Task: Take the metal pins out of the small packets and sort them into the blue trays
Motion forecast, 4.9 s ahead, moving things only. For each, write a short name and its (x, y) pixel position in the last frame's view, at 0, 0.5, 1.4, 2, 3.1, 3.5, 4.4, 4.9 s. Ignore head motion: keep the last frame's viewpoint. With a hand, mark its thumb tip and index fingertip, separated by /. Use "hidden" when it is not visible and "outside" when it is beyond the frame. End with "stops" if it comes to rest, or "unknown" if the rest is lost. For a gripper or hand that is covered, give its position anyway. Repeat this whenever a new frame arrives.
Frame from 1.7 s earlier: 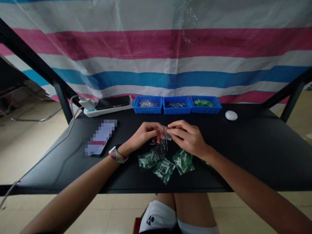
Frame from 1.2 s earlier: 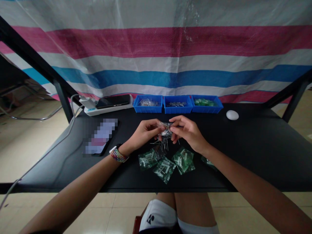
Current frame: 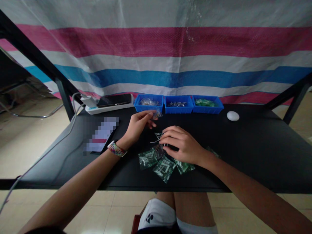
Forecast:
small clear packet of pins: (156, 115) (147, 103) hidden hidden hidden hidden hidden hidden
small clear packet of pins: (158, 151) (158, 151) (158, 147) (157, 145) (166, 130) stops
left hand: (155, 114)/(156, 114) (143, 108)/(145, 103) (147, 112)/(151, 111) (153, 116)/(155, 116) (168, 131)/(164, 133) (167, 130)/(162, 135) (163, 123)/(159, 140) (167, 128)/(164, 132)
right hand: (164, 146)/(158, 146) (160, 155)/(155, 152) (161, 152)/(161, 154) (161, 149)/(161, 151) (168, 129)/(168, 127) (167, 130)/(168, 130) (171, 126)/(170, 126) (173, 130)/(167, 123)

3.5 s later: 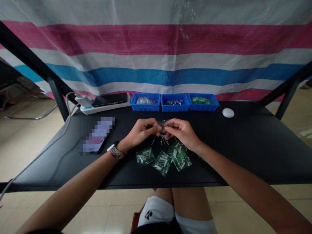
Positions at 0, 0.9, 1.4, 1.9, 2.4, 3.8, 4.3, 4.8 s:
small clear packet of pins: (162, 127) (164, 124) (163, 127) (163, 128) (160, 128) (142, 101) hidden hidden
small green packet of pins: (177, 152) (177, 152) (177, 152) (177, 152) (177, 152) (170, 131) (167, 123) (166, 125)
left hand: (163, 128)/(159, 133) (159, 121)/(156, 138) (163, 125)/(161, 130) (164, 128)/(161, 132) (159, 119)/(160, 135) (147, 112)/(151, 116) (166, 125)/(162, 127) (164, 123)/(159, 130)
right hand: (164, 128)/(164, 128) (167, 124)/(166, 124) (169, 128)/(163, 121) (164, 128)/(165, 124) (166, 129)/(164, 131) (177, 129)/(172, 117) (171, 124)/(170, 114) (168, 127)/(170, 126)

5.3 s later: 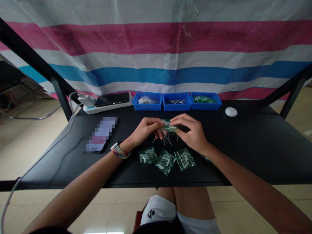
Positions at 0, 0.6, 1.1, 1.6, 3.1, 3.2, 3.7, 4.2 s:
small green packet of pins: (169, 126) (169, 124) (169, 125) (170, 127) (206, 99) (206, 99) hidden hidden
small green packet of pins: (206, 158) (206, 158) (206, 158) (206, 158) (206, 158) (206, 158) (209, 149) (165, 120)
left hand: (167, 123)/(166, 131) (167, 123)/(167, 126) (167, 122)/(164, 127) (167, 123)/(165, 131) (162, 120)/(162, 122) (162, 120)/(162, 122) (164, 124)/(164, 125) (168, 127)/(166, 125)
right hand: (172, 127)/(170, 128) (170, 128)/(172, 122) (169, 128)/(171, 125) (176, 127)/(169, 129) (206, 103)/(205, 99) (204, 115)/(204, 111) (205, 143)/(210, 143) (167, 117)/(173, 118)

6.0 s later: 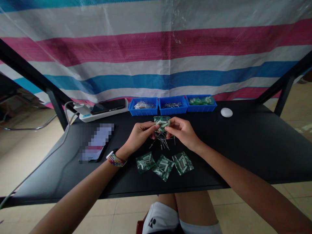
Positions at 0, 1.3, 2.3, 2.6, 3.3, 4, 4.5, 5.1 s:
small green packet of pins: (162, 124) (165, 123) (197, 101) (199, 102) hidden hidden hidden hidden
small green packet of pins: (183, 163) (183, 163) (183, 163) (183, 163) (180, 157) (165, 125) (165, 130) (165, 126)
left hand: (160, 126)/(157, 135) (160, 126)/(160, 134) (159, 126)/(160, 127) (158, 126)/(160, 127) (158, 128)/(160, 128) (163, 132)/(160, 134) (156, 123)/(156, 143) (162, 129)/(161, 131)
right hand: (163, 129)/(166, 127) (165, 125)/(163, 121) (196, 103)/(197, 98) (177, 151)/(179, 149) (177, 153)/(180, 150) (164, 132)/(168, 125) (164, 131)/(168, 128) (172, 123)/(168, 115)

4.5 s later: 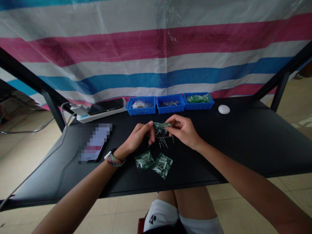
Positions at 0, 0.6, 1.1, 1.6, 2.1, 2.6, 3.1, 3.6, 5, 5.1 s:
small green packet of pins: (162, 128) (162, 124) (160, 124) (161, 126) (162, 124) (189, 99) (192, 99) (194, 100) hidden hidden
small green packet of pins: (162, 165) (162, 165) (162, 165) (162, 165) (162, 165) (162, 165) (162, 165) (162, 168) (160, 130) (160, 129)
left hand: (153, 122)/(154, 142) (160, 127)/(159, 130) (160, 128)/(158, 129) (154, 120)/(158, 133) (159, 127)/(159, 129) (157, 124)/(159, 130) (158, 126)/(158, 132) (157, 126)/(157, 131) (158, 130)/(156, 134) (158, 129)/(156, 135)
right hand: (162, 129)/(165, 126) (169, 121)/(166, 114) (162, 127)/(164, 127) (164, 127)/(162, 126) (168, 121)/(163, 116) (192, 99)/(188, 94) (196, 101)/(193, 96) (163, 171)/(160, 169) (157, 139)/(161, 132) (158, 138)/(162, 131)

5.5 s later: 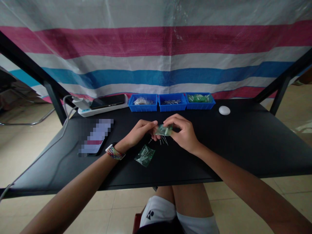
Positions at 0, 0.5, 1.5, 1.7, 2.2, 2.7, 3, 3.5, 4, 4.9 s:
small green packet of pins: (163, 130) (162, 124) (163, 123) (164, 123) (172, 112) (194, 98) (197, 97) (197, 97) hidden hidden
thin metal pin: (173, 136) (173, 136) (173, 136) (173, 136) (173, 136) (173, 136) (173, 136) (173, 136) (173, 124) (164, 123)
left hand: (159, 122)/(159, 136) (161, 125)/(157, 128) (161, 125)/(160, 127) (162, 125)/(161, 125) (157, 119)/(159, 121) (157, 121)/(159, 123) (157, 124)/(158, 123) (159, 130)/(166, 124) (163, 132)/(170, 126) (161, 125)/(158, 127)
right hand: (164, 129)/(164, 129) (167, 121)/(165, 118) (170, 121)/(167, 111) (167, 121)/(165, 118) (175, 111)/(176, 110) (196, 102)/(193, 99) (189, 106)/(185, 104) (177, 133)/(173, 135) (177, 124)/(177, 124) (168, 118)/(169, 122)

